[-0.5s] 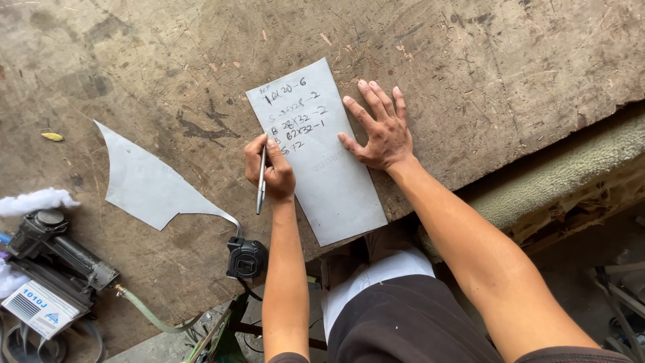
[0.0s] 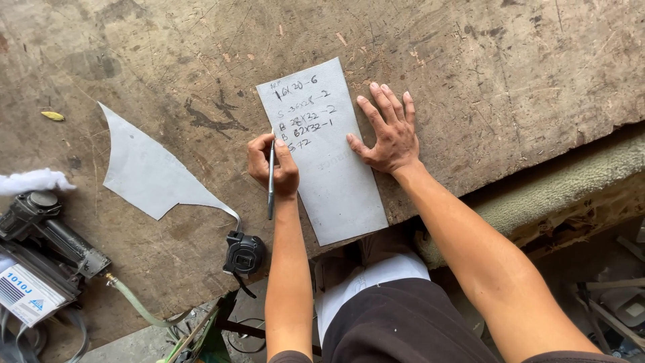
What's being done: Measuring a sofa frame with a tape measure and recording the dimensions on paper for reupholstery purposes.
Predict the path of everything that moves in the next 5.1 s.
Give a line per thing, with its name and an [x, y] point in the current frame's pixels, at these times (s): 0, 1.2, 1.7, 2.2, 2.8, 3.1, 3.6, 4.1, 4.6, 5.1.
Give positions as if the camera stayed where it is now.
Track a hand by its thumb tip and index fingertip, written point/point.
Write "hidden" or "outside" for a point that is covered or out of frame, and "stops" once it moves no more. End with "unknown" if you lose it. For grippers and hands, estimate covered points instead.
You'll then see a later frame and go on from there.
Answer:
dark ballpoint pen: [271, 182] [305, 172] [287, 174] [297, 173] [297, 169] [299, 169] [298, 168] [287, 165] [324, 264] [341, 256]
gray sheet with handwritten measurements: [324, 153] [324, 153] [324, 153] [324, 153] [324, 153] [324, 153] [324, 153] [324, 153] [334, 131] [331, 130]
left hand: [275, 141]/[275, 139] [314, 143]/[316, 148] [310, 145]/[314, 150] [315, 144]/[318, 149] [320, 143]/[323, 147] [317, 140]/[320, 144] [318, 139]/[321, 143] [296, 134]/[295, 131] [336, 231]/[337, 231] [347, 230]/[348, 237]

